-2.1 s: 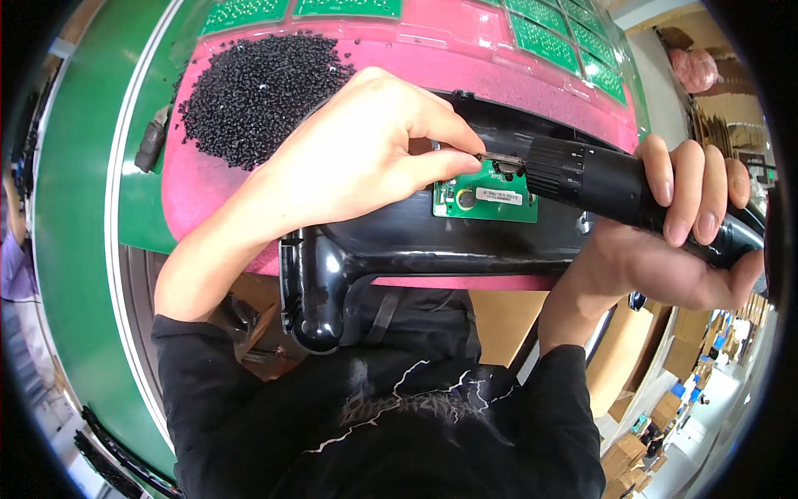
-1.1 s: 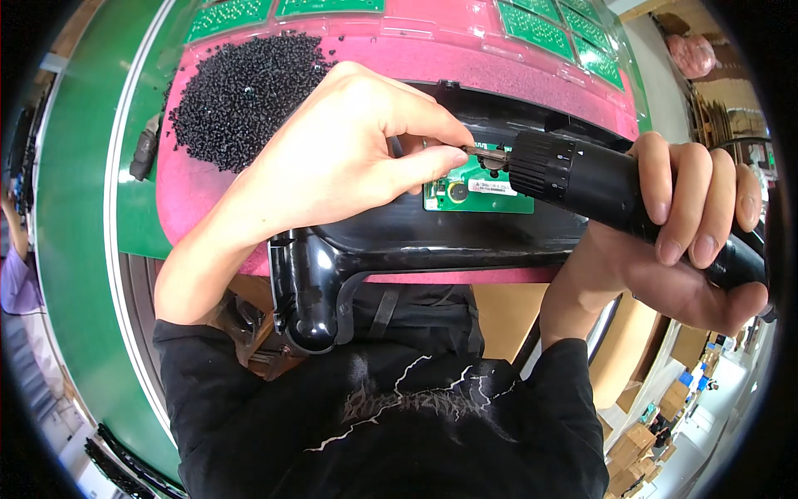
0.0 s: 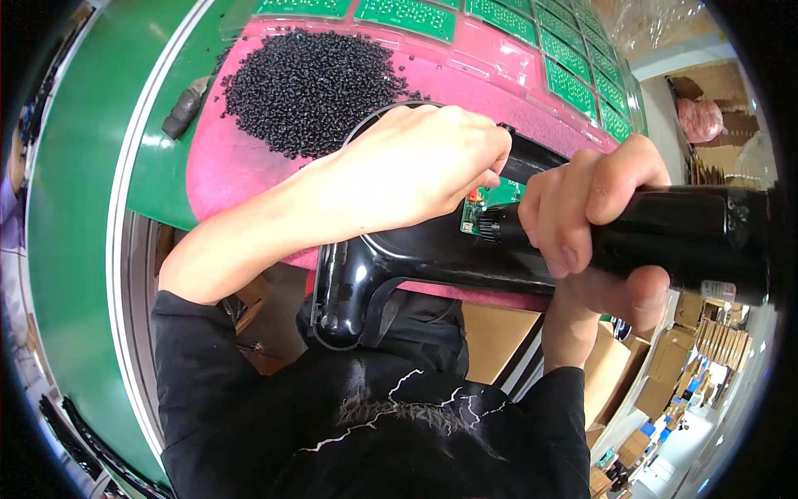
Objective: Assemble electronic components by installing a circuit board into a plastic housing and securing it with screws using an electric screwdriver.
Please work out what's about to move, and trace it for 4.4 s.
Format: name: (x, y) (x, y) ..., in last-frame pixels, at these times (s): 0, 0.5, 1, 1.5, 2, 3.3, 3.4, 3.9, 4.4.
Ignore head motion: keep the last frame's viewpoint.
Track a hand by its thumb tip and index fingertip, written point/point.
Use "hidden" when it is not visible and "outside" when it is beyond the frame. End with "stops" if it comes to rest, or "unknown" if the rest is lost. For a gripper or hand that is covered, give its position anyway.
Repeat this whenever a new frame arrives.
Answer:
black electric screwdriver: (630, 233) (629, 256) (644, 260) (650, 252) (650, 234) (612, 164) stops
black plastic housing: (455, 231) (455, 231) (455, 231) (455, 231) (495, 221) (52, 110) (75, 116) (88, 208) (88, 208)
black plastic housing: hidden hidden hidden hidden hidden (497, 339) (500, 340) (562, 359) (612, 278)
left hand: (491, 179)/(484, 159) (487, 209)/(486, 191) (502, 248)/(529, 139) (465, 85)/(448, 60) (449, 145)/(471, 118) (30, 177)/(39, 159) (45, 167)/(53, 152) (401, 205)/(421, 179) (555, 418)/(563, 417)
right hand: (652, 339)/(606, 206) (718, 356)/(710, 263) (720, 366)/(725, 265) (711, 313)/(688, 231) (720, 261)/(673, 200) (495, 338)/(513, 348) (497, 341)/(515, 347) (570, 379)/(568, 380) (638, 353)/(637, 342)

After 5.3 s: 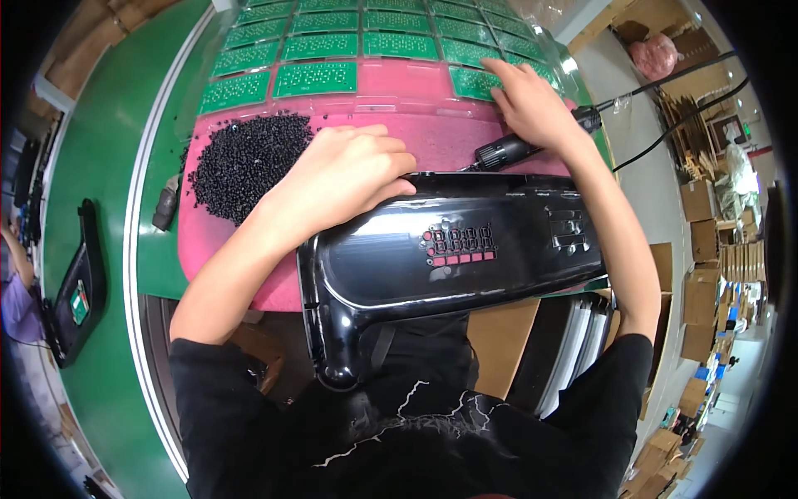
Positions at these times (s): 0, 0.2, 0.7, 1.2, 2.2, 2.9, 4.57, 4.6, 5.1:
black electric screwdriver: (530, 141) (530, 141) (530, 141) (530, 141) (530, 141) (530, 141) (536, 146) (541, 154) (509, 184)
black plastic housing: (455, 243) (443, 237) (395, 240) stops
green circuit board: (474, 84) (470, 82) (438, 157) (477, 253) (440, 231) (434, 229) (410, 220) stops
left hand: (403, 191)/(395, 172) (387, 183)/(377, 162) (437, 181)/(429, 119) (389, 276)/(455, 204) (372, 261)/(402, 203) (368, 258)/(395, 201) (342, 131)/(341, 120) (359, 141)/(359, 130) (397, 207)/(401, 191)
right hand: (497, 88)/(487, 61) (483, 71)/(471, 52) (493, 189)/(476, 144) (526, 233)/(521, 223) (486, 257)/(481, 203) (484, 255)/(475, 201) (637, 107)/(582, 66) (652, 131)/(597, 79) (657, 243)/(614, 149)

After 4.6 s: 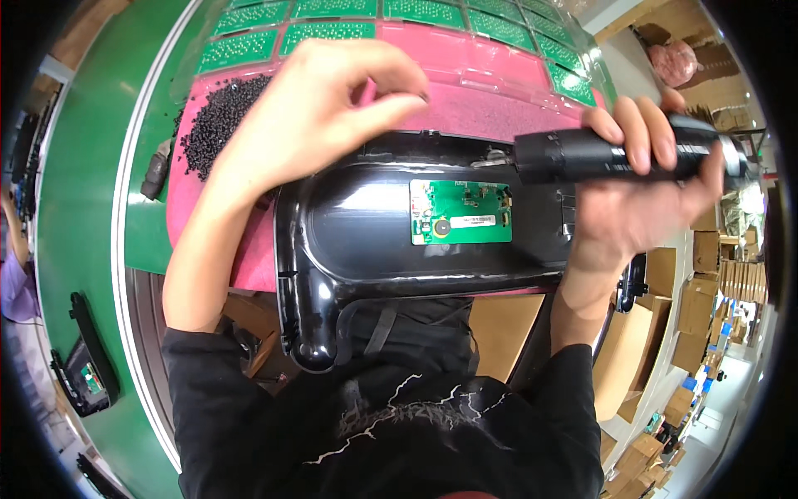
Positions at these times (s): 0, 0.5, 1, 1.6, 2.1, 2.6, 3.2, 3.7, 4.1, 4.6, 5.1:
black electric screwdriver: (611, 152) (591, 195) (600, 174) (581, 147) (565, 145) (566, 166) (542, 149) (556, 147) (521, 109) (577, 169) (572, 177)
left hand: (396, 109)/(397, 96) (436, 190)/(442, 172) (428, 186)/(411, 171) (406, 214)/(399, 195) (392, 208)/(387, 190) (417, 176)/(412, 157) (395, 133)/(398, 122) (422, 109)/(398, 102) (401, 128)/(403, 113) (409, 160)/(412, 141) (411, 178)/(418, 151)
right hand: (717, 153)/(673, 87) (718, 271)/(694, 167) (698, 223)/(623, 110) (660, 150)/(562, 87) (652, 161)/(550, 89) (719, 215)/(659, 107) (702, 169)/(577, 54) (650, 126)/(523, 70) (525, 101)/(431, 75) (732, 225)/(652, 88) (726, 243)/(650, 114)

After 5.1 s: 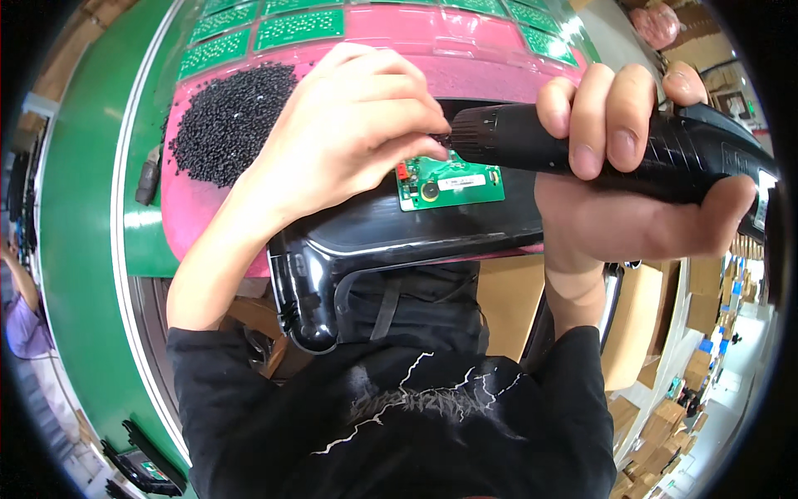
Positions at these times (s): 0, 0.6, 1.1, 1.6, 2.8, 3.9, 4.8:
black electric screwdriver: (598, 146) (627, 169) (614, 157) (621, 140) (588, 181) (581, 168) (556, 61)
left hand: (428, 153)/(435, 123) (421, 111)/(399, 108) (420, 141)/(429, 129) (430, 154)/(439, 141) (428, 168)/(433, 147) outside outside
right hand: (757, 223)/(683, 83) (704, 176)/(618, 108) (698, 205)/(597, 100) (675, 172)/(567, 92) (730, 319)/(717, 163) (587, 277)/(481, 137) (679, 167)/(670, 153)

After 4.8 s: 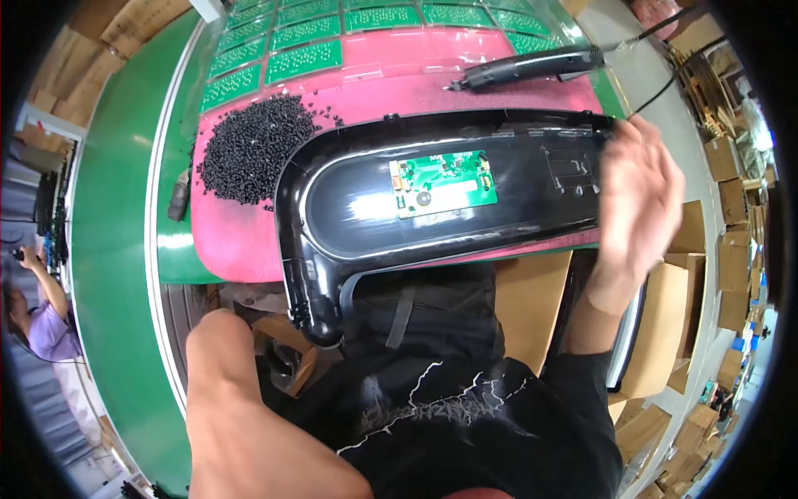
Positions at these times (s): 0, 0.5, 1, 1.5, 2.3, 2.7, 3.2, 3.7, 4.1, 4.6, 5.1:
black plastic housing: (449, 193) (449, 193) (449, 193) (449, 193) (449, 193) (471, 202) (85, 117) (92, 280) (99, 291) stops
black plastic housing: hidden (582, 319) (582, 319) (582, 319) (582, 319) (582, 319) (573, 320) (571, 316) (652, 384) (506, 228) (474, 208)
green circuit board: (444, 183) (444, 183) (444, 183) (444, 183) (444, 183) (457, 194) (74, 166) (90, 259) (113, 317) stops
left hand: outside outside outside outside (269, 263)/(266, 307) (301, 299)/(374, 296) (103, 366)/(114, 306) (101, 320)/(103, 280) (340, 382)/(391, 365) (379, 296)/(404, 228) (298, 193)/(284, 184)
right hand: (663, 147)/(652, 135) (623, 309)/(630, 313) (534, 318)/(537, 320) (537, 323)/(536, 320) (588, 329)/(596, 327) (565, 324)/(593, 332) (541, 316)/(546, 326) (550, 322)/(556, 331) (703, 364)/(692, 352) outside outside

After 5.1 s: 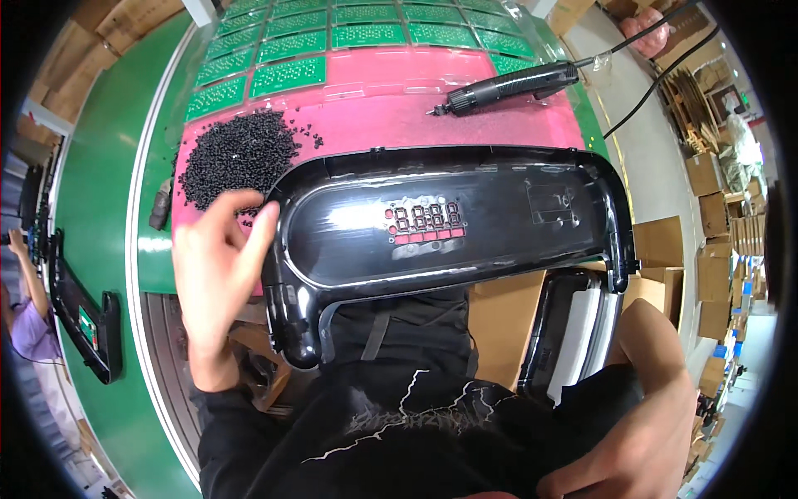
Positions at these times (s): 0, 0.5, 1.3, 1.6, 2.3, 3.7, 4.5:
black electric screwdriver: (511, 87) (511, 87) (511, 87) (511, 87) (511, 87) (511, 87) (445, 42)
black plastic housing: (443, 225) (430, 224) (409, 209) (403, 202) stops
green circuit board: (443, 35) (443, 35) (443, 35) (361, 51) (400, 236) (380, 193) (380, 193)
left hand: (272, 211)/(258, 201) (365, 167)/(363, 146) (350, 144)/(337, 128) (326, 88)/(313, 14) (334, 254)/(369, 187) (347, 207)/(350, 158) (281, 108)/(279, 103)
right hand: (636, 496)/outside outside (384, 62)/(375, 40) (380, 57)/(369, 32) (463, 298)/(457, 203) (476, 201)/(473, 131) (467, 0)/outside

